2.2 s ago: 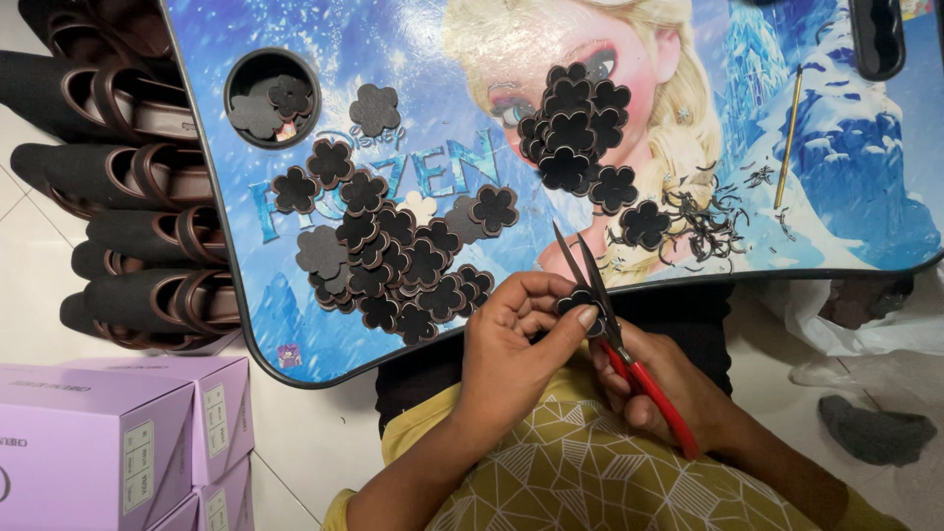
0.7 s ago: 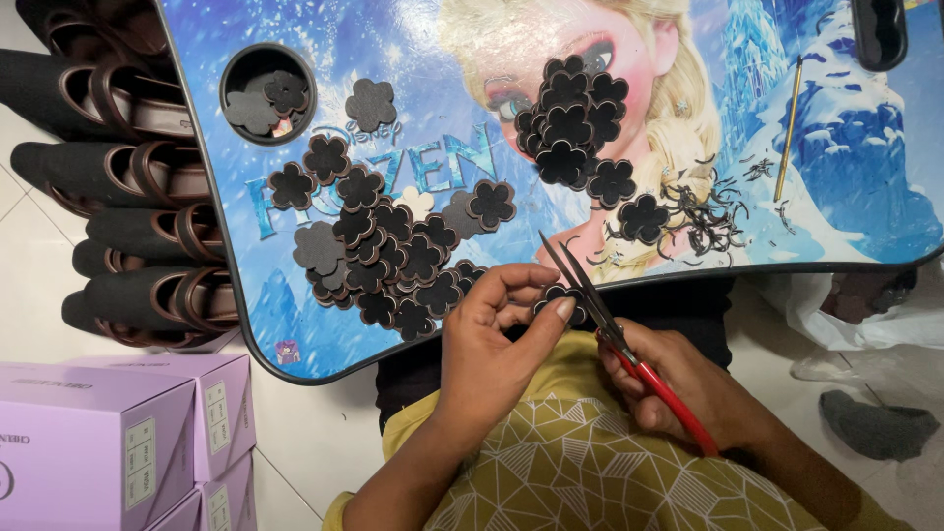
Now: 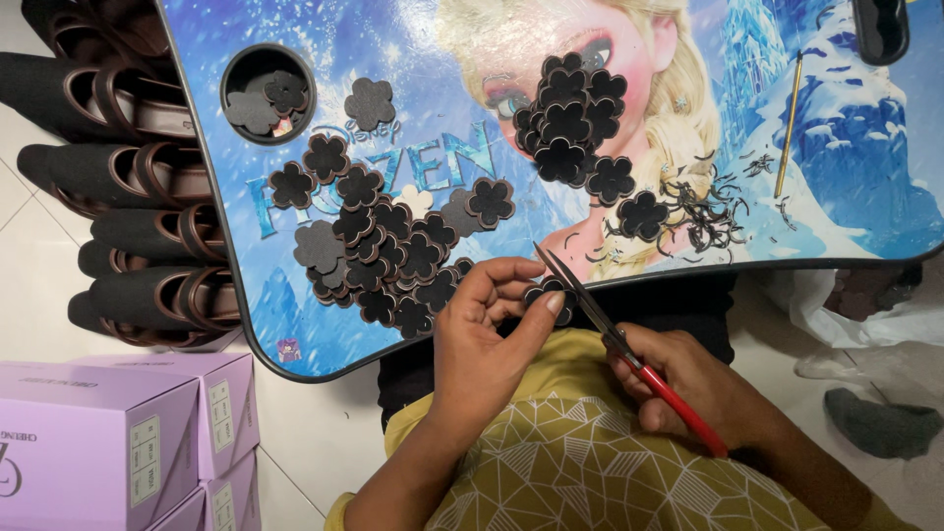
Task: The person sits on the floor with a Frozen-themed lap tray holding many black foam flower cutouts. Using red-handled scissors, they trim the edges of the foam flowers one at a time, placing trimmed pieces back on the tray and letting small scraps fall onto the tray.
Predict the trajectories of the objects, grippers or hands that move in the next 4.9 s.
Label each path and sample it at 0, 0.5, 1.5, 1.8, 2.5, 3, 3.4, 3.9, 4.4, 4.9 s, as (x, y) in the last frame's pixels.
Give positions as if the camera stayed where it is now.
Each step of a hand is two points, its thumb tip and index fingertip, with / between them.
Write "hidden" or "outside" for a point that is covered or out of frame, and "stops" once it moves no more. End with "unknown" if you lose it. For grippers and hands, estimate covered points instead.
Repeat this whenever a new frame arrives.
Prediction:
black foam flower cutout: (547, 302) (543, 299) (566, 300) (571, 302) (570, 305) (560, 302) (562, 302) (560, 298) (553, 292) (565, 299)
left hand: (554, 300)/(539, 270) (550, 298)/(532, 270) (569, 303)/(551, 264) (578, 304)/(561, 265) (577, 309)/(560, 266) (572, 310)/(547, 251) (574, 308)/(547, 249) (571, 307)/(545, 247) (560, 301)/(534, 244) (570, 307)/(539, 242)
right hand: (652, 416)/(634, 382) (649, 419)/(643, 385) (631, 406)/(594, 354) (638, 404)/(591, 350) (637, 405)/(615, 364) (635, 412)/(598, 360) (642, 411)/(613, 365) (643, 411)/(622, 366) (647, 413)/(633, 374) (639, 413)/(606, 363)

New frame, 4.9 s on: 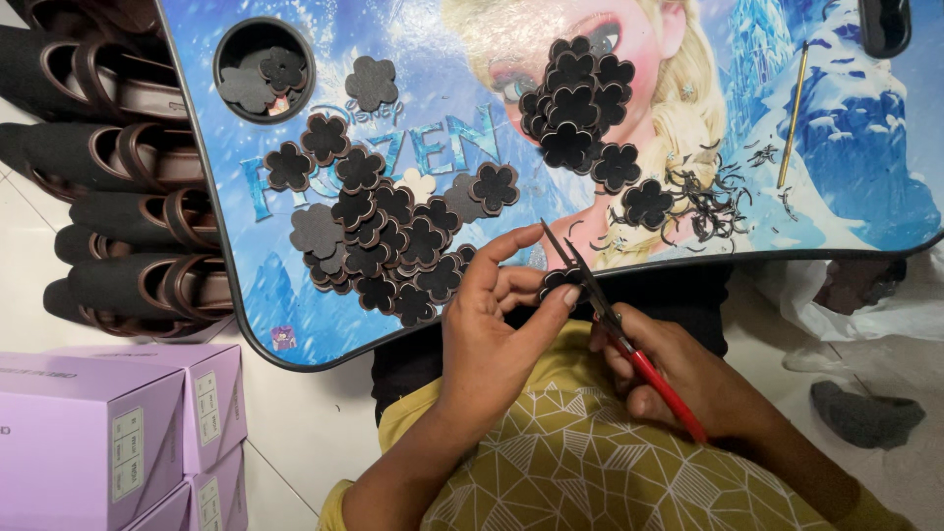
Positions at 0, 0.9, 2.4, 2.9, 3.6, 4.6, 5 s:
red-handled scissors: (611, 324) (613, 329) (614, 319) (615, 320) (617, 321) (558, 311) (549, 313)
black foam flower cutout: (563, 289) (561, 288) (579, 295) (578, 300) (580, 298) (514, 284) (508, 294)
left hand: (569, 297)/(538, 231) (567, 298)/(527, 228) (588, 299)/(570, 265) (586, 304)/(570, 276) (590, 304)/(575, 273) (522, 283)/(499, 248) (513, 293)/(492, 254)
right hand: (638, 402)/(602, 354) (647, 408)/(624, 368) (640, 392)/(600, 349) (649, 396)/(595, 346) (644, 399)/(595, 340) (596, 372)/(534, 352) (587, 378)/(535, 356)

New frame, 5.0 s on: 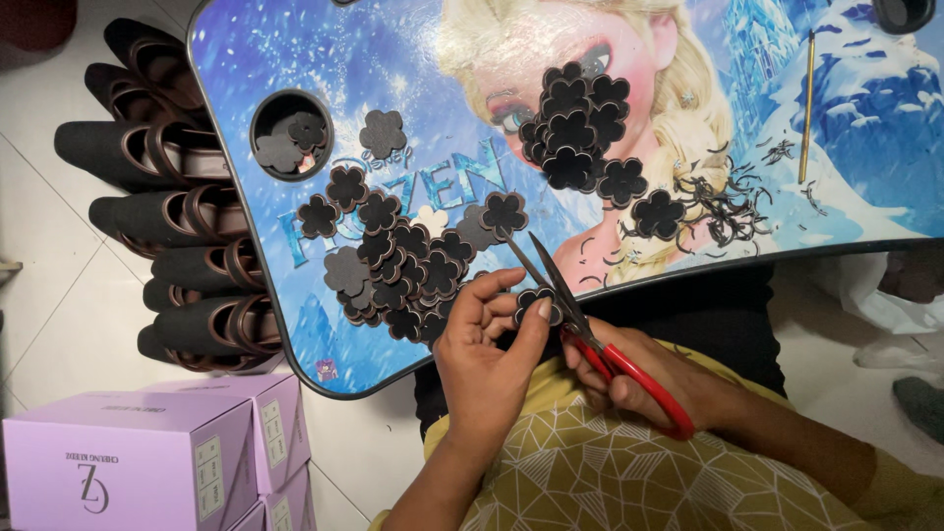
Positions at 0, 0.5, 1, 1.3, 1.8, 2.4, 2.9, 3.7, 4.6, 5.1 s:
red-handled scissors: (580, 326) (584, 332) (581, 334) (587, 326) (583, 339) (587, 343) (590, 344) (597, 348) stops
black foam flower cutout: (537, 310) (529, 311) (537, 314) (547, 320) (514, 306) (540, 320) (539, 320) (532, 315) (540, 317) (542, 317)
left hand: (542, 309)/(518, 273) (534, 311)/(510, 273) (539, 315)/(515, 278) (548, 317)/(529, 283) (515, 308)/(496, 279) (546, 320)/(531, 295) (545, 319)/(530, 296) (533, 317)/(514, 280) (542, 316)/(523, 279) (545, 315)/(523, 278)
right hand: (619, 391)/(572, 369) (628, 393)/(588, 376) (613, 412)/(576, 365) (610, 390)/(578, 359) (609, 406)/(575, 371) (622, 416)/(585, 371) (619, 417)/(601, 377) (630, 420)/(616, 382) (634, 423)/(595, 371) (634, 419)/(614, 378)

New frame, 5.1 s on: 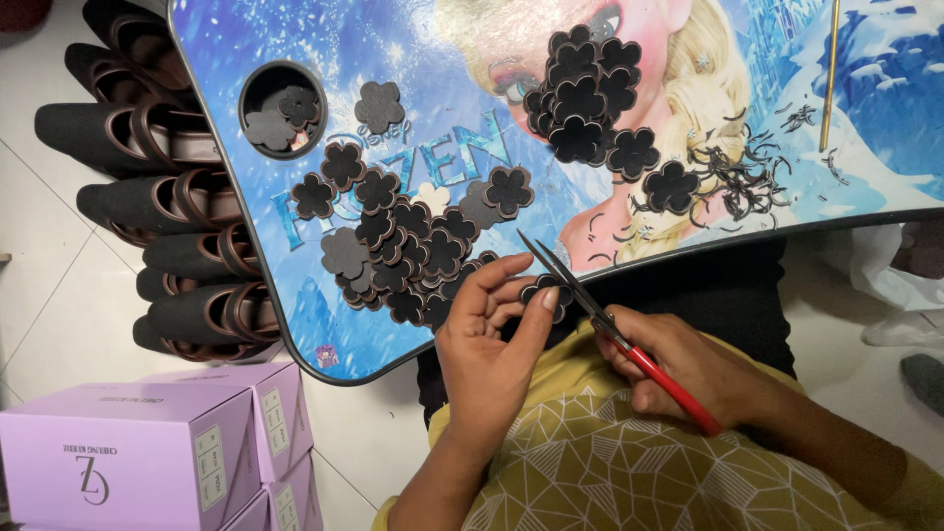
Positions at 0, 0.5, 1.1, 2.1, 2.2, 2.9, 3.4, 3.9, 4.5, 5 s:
red-handled scissors: (606, 326) (609, 329) (608, 331) (605, 325) (605, 325) (606, 320) (608, 318) (627, 291) (619, 288) (620, 308)
black foam flower cutout: (546, 299) (539, 293) (532, 289) (551, 297) (553, 298) (574, 301) (575, 300) (553, 278) (550, 248) (549, 171)
left hand: (549, 297)/(526, 259) (540, 295)/(512, 255) (531, 293)/(497, 252) (552, 297)/(524, 255) (553, 300)/(525, 257) (578, 303)/(556, 272) (579, 303)/(561, 276) (553, 287)/(527, 252) (539, 258)/(520, 220) (450, 194)/(404, 146)
right hand: (643, 401)/(620, 360) (646, 400)/(639, 367) (648, 406)/(647, 369) (650, 394)/(601, 359) (653, 396)/(603, 358) (645, 395)/(593, 349) (642, 396)/(596, 348) (664, 345)/(612, 340) (649, 334)/(607, 331) (657, 353)/(625, 358)

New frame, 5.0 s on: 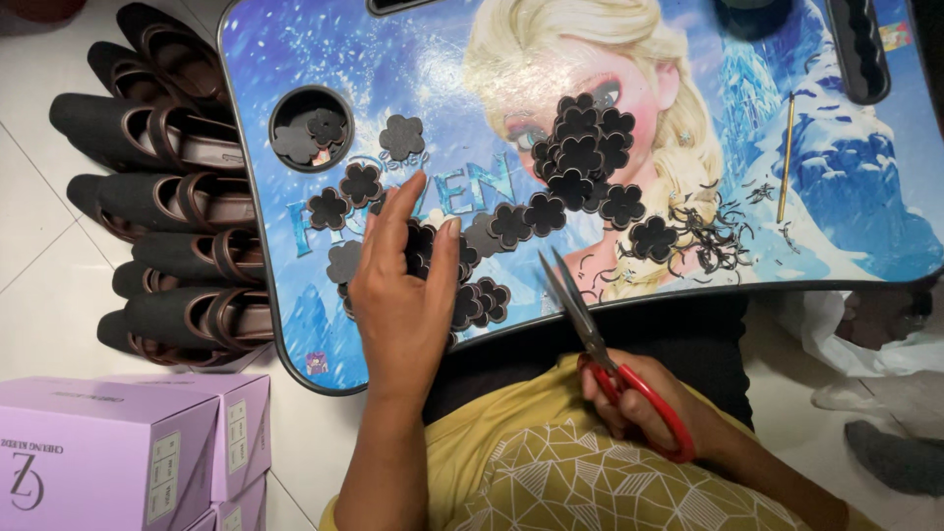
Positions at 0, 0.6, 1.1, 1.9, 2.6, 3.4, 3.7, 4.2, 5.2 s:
red-handled scissors: (597, 351) (589, 353) (590, 350) (579, 365) (600, 354) (588, 358) stops
black foam flower cutout: (509, 224) (512, 220) (487, 197) (503, 250) (533, 315) (545, 330) (541, 323) (543, 320) (551, 325)
left hand: (454, 226)/(418, 178) (522, 233)/(499, 189) (478, 214)/(464, 204) (492, 256)/(483, 246) (526, 324)/(515, 278) (549, 334)/(522, 300) (544, 327)/(529, 299) (544, 323)/(526, 309) (554, 322)/(540, 311)
right hand: (629, 396)/(598, 400) (615, 389)/(587, 398) (614, 386)/(586, 393) (609, 393)/(588, 409) (633, 416)/(575, 380) (614, 428)/(567, 376) (611, 437)/(572, 379) (613, 430)/(569, 373) (612, 430)/(559, 355)

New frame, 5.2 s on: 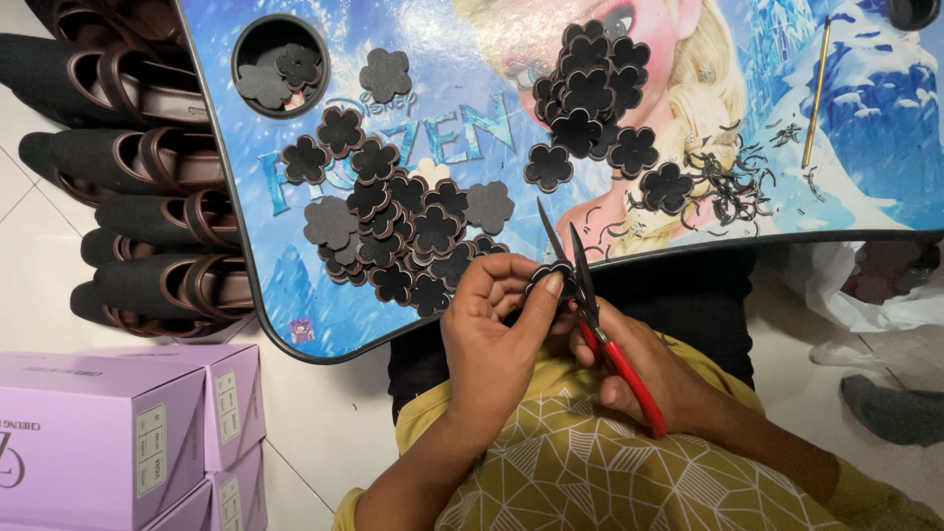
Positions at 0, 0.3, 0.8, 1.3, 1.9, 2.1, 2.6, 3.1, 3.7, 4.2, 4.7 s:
black foam flower cutout: (550, 285) (555, 289) (552, 290) (538, 289) (529, 288) (524, 286) (536, 282) (543, 283) (541, 284) (535, 282) (546, 292)
left hand: (553, 282)/(538, 270) (558, 286)/(540, 272) (556, 289)/(539, 268) (543, 292)/(524, 260) (530, 290)/(509, 255) (531, 286)/(498, 238) (544, 299)/(505, 233) (551, 298)/(511, 229) (548, 298)/(511, 232) (538, 294)/(499, 229) (550, 296)/(522, 241)
right hand: (616, 391)/(558, 316) (614, 389)/(566, 329) (618, 390)/(577, 343) (625, 399)/(597, 363) (631, 402)/(614, 374) (629, 404)/(607, 372) (627, 403)/(580, 353) (628, 400)/(584, 353) (633, 402)/(602, 361) (628, 401)/(609, 368) (627, 402)/(590, 360)

